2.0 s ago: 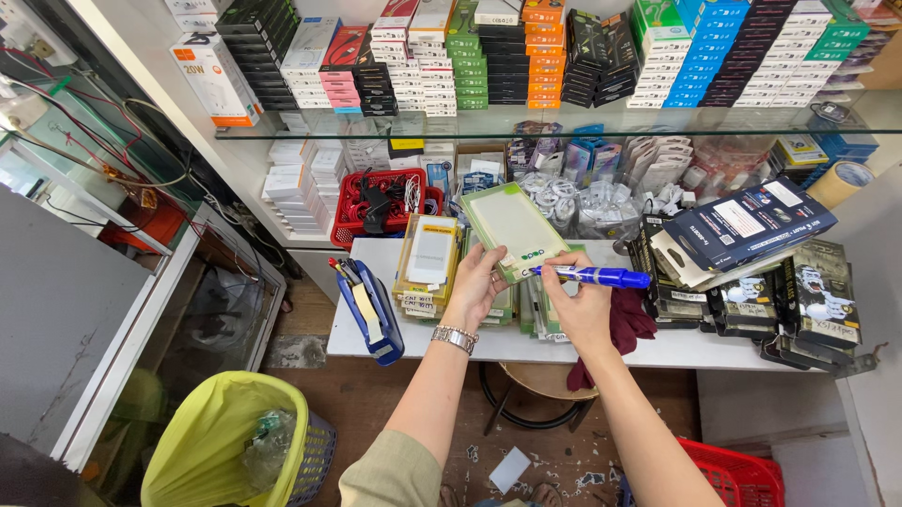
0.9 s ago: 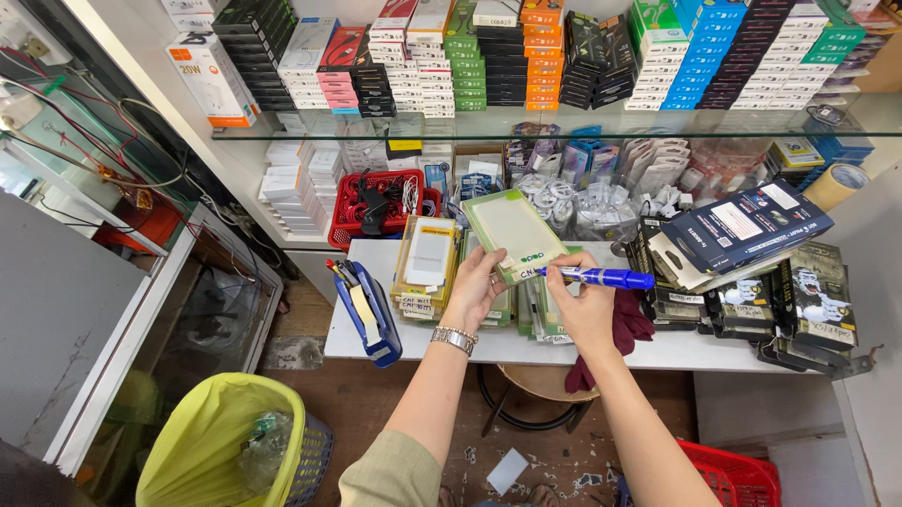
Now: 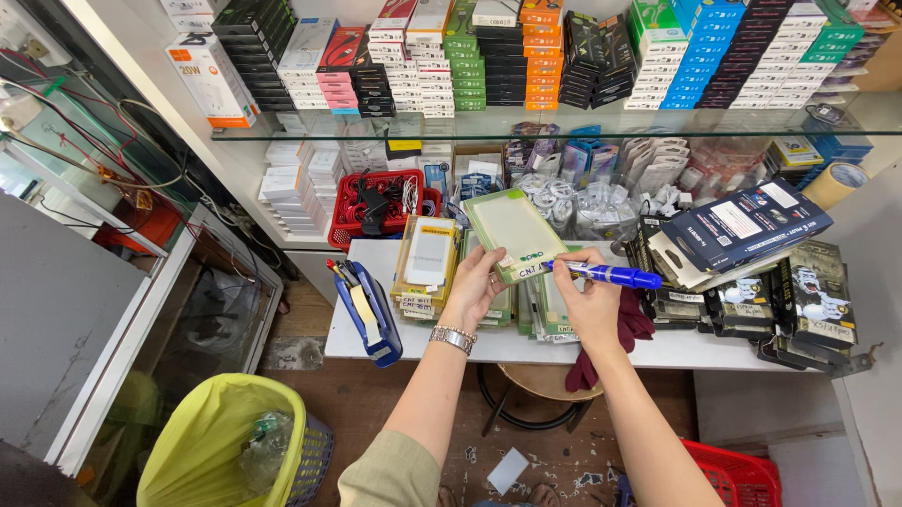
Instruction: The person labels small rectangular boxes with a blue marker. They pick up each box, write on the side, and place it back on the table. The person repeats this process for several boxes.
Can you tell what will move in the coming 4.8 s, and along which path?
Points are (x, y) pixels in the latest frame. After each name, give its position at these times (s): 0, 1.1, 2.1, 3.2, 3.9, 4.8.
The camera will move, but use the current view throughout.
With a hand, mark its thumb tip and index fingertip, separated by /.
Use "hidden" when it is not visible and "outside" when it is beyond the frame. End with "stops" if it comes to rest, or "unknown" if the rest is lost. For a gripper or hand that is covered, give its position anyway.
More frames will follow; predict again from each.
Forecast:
blue marker: (606, 273) (612, 271) (630, 270) (605, 291) stops
flat green and white box: (513, 234) (516, 233) (519, 232) (509, 236) (518, 246) (567, 286)
left hand: (500, 250)/(504, 244) (500, 249)/(505, 244) (498, 253)/(504, 243) (504, 268)/(498, 251) (494, 262)/(503, 250) (546, 304)/(539, 304)
right hand: (555, 265)/(560, 261) (561, 264)/(565, 263) (601, 240)/(601, 227) (571, 285)/(583, 262) (562, 287)/(575, 254) (594, 299)/(597, 280)

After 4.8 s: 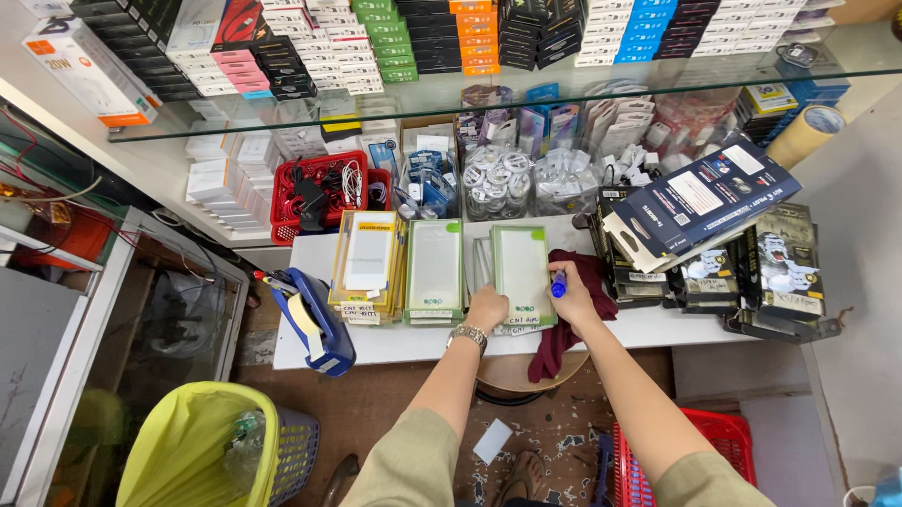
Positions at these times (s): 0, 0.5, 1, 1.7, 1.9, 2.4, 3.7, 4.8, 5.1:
blue marker: (558, 283) (542, 263) (429, 276) (309, 361) (307, 356) (316, 367) (374, 413) (477, 293) (484, 284)
strip of masking tape: hidden hidden hidden hidden hidden hidden (361, 403) (454, 285) (458, 280)
left hand: (502, 296)/(496, 294) (457, 273)/(459, 268) (339, 286)/(346, 276) (314, 364)/(300, 345) (312, 364)/(298, 347) (312, 366)/(295, 349) (307, 368)/(313, 355) (415, 295)/(410, 295) (428, 283)/(417, 288)
right hand: (549, 289)/(551, 268) (530, 255)/(537, 239) (404, 264)/(407, 253) (316, 350)/(303, 337) (315, 353)/(302, 340) (314, 366)/(311, 350) (366, 403)/(378, 393) (458, 287)/(471, 277) (464, 279)/(475, 271)

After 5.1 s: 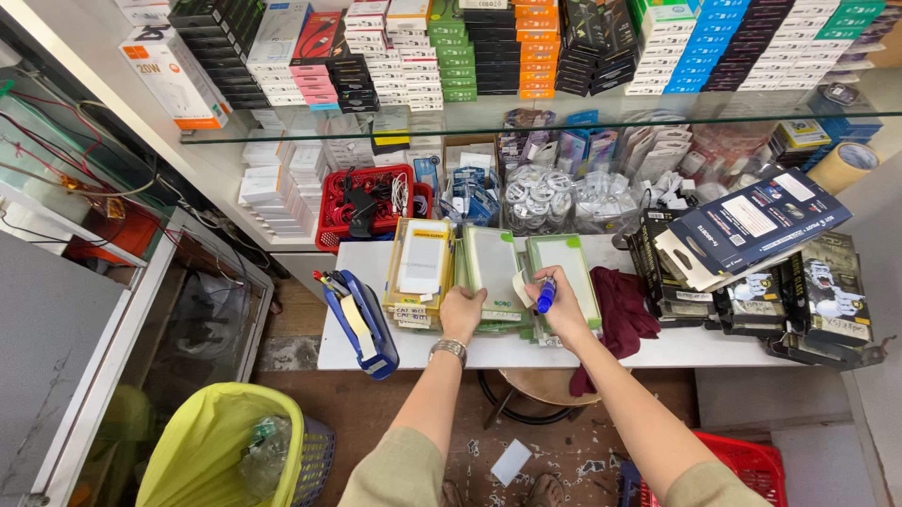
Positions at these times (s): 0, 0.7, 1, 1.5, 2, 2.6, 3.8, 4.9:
blue marker: (545, 293) (558, 286) (576, 264) (541, 302) (534, 297) (529, 301) (566, 290) (559, 274)
flat green and white box: (495, 270) (505, 265) (500, 267) (502, 268) (499, 265) (499, 268) (491, 257) (482, 255)
strip of masking tape: (520, 289) (529, 292) (535, 264) (516, 306) (510, 301) (507, 305) (507, 272) (504, 291)
left hand: (483, 292)/(470, 296) (482, 272)/(479, 279) (475, 274)/(474, 279) (482, 275)/(481, 281) (483, 273)/(480, 281) (482, 273)/(480, 279) (468, 271)/(474, 272) (474, 275)/(470, 282)
right hand: (526, 287)/(536, 280) (531, 292)/(546, 273) (540, 267)/(557, 248) (513, 309)/(532, 282) (506, 308)/(527, 277) (501, 311)/(522, 280) (534, 271)/(553, 258) (528, 272)/(563, 243)

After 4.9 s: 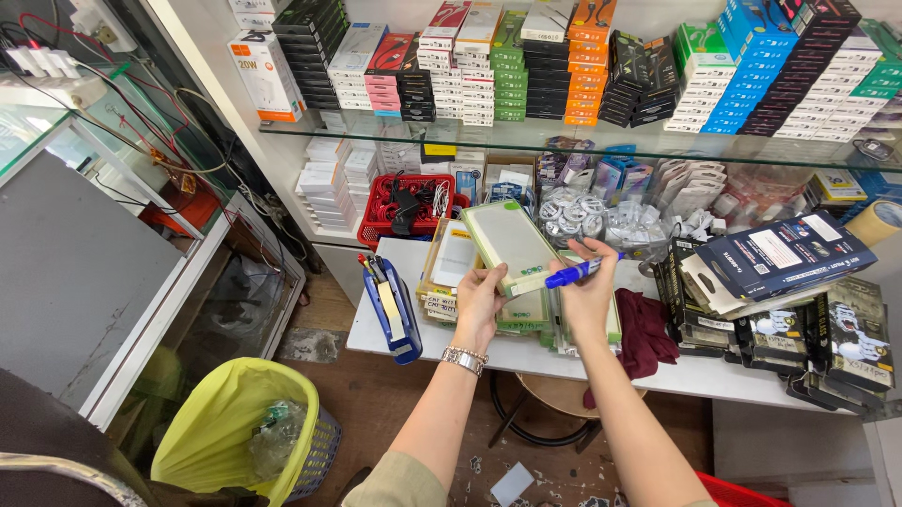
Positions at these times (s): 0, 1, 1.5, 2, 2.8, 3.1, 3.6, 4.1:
blue marker: (581, 270) (593, 303) (590, 299) (593, 298) (595, 294) stops
right hand: (553, 265)/(588, 243) (542, 288)/(550, 282) (543, 285)/(550, 280) (541, 281)/(548, 280) (542, 277)/(548, 278) (553, 275)/(558, 273) stops

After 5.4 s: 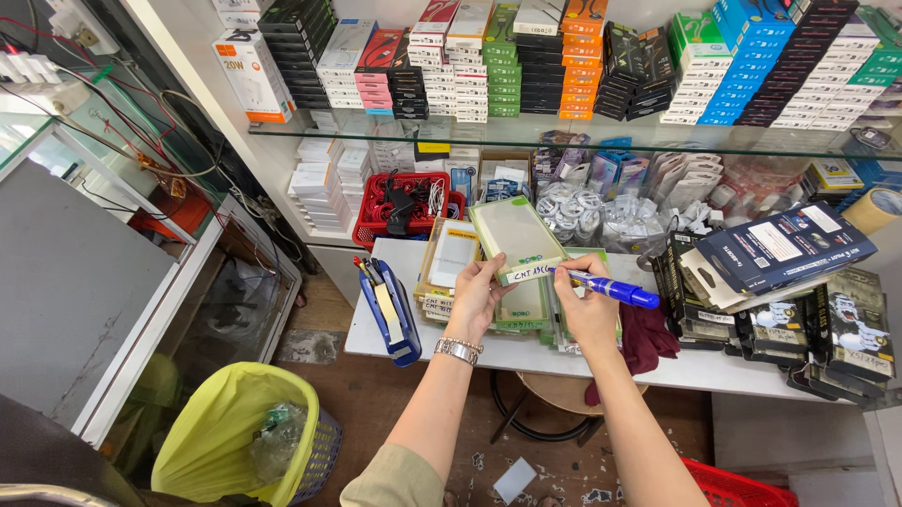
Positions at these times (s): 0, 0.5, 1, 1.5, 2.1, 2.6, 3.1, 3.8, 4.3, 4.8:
blue marker: (607, 286) (613, 286) (613, 285) (665, 282) (637, 295) (617, 295) (564, 280) (401, 340) (388, 334) (398, 356)
flat green and white box: (517, 238) (517, 238) (516, 240) (523, 240) (577, 275) (587, 287) stops
strip of masking tape: (533, 270) (533, 271) (532, 271) (537, 271) (585, 315) (593, 330) stops
left hand: (499, 254)/(497, 264) (500, 255)/(497, 265) (500, 256)/(496, 265) (502, 256)/(498, 265) (560, 295)/(553, 298) (498, 286)/(495, 283) (475, 290)/(479, 288) (380, 335)/(374, 321) (383, 349)/(375, 329) (386, 348)/(371, 326)
right hand: (556, 272)/(565, 272) (562, 269)/(568, 267) (563, 270)/(569, 270) (617, 253)/(618, 252) (615, 297)/(620, 274) (602, 282)/(608, 269) (546, 268)/(546, 259) (405, 332)/(396, 323) (397, 332)/(387, 314) (397, 350)/(400, 336)

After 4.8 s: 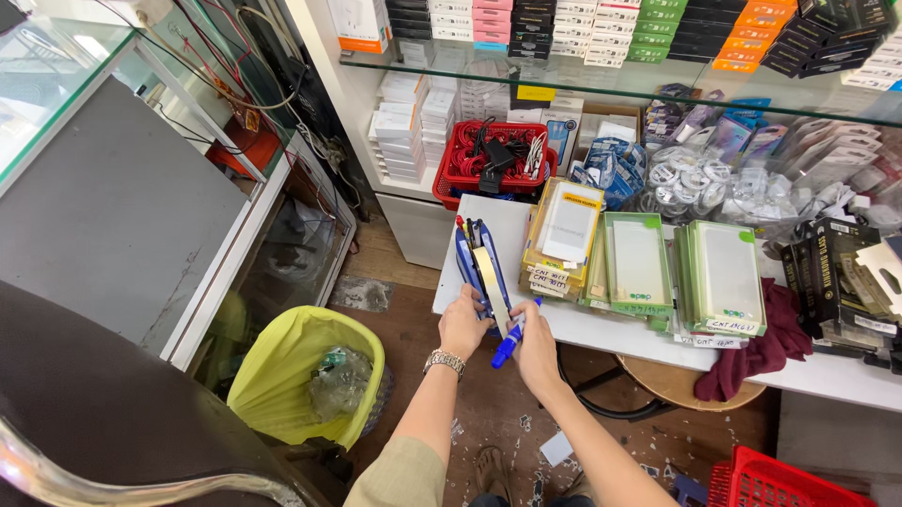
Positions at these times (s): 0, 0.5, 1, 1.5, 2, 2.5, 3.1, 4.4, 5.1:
blue marker: (513, 337) (520, 341) (516, 348) (513, 369) (618, 345) (709, 308) (688, 288) (685, 277) (704, 329)
flat green and white box: (637, 261) (637, 261) (637, 261) (637, 261) (637, 261) (637, 261) (637, 261) (647, 253) (664, 256)
strip of masking tape: (500, 313) (503, 326) (505, 331) (502, 356) (607, 334) (680, 297) (662, 290) (660, 275) (669, 279)
left hand: (492, 323)/(475, 298) (490, 325)/(488, 302) (494, 326)/(504, 314) (494, 322)/(504, 310) (588, 311)/(588, 310) (610, 309)/(612, 313) (603, 306)/(603, 307) (646, 277)/(643, 282) (640, 279)/(639, 283)
right hand: (511, 329)/(517, 315) (513, 327)/(528, 325) (509, 332)/(525, 330) (507, 354)/(521, 347) (604, 333)/(622, 325) (693, 306)/(701, 288) (680, 294)/(688, 274) (676, 283)/(684, 257) (698, 314)/(712, 304)

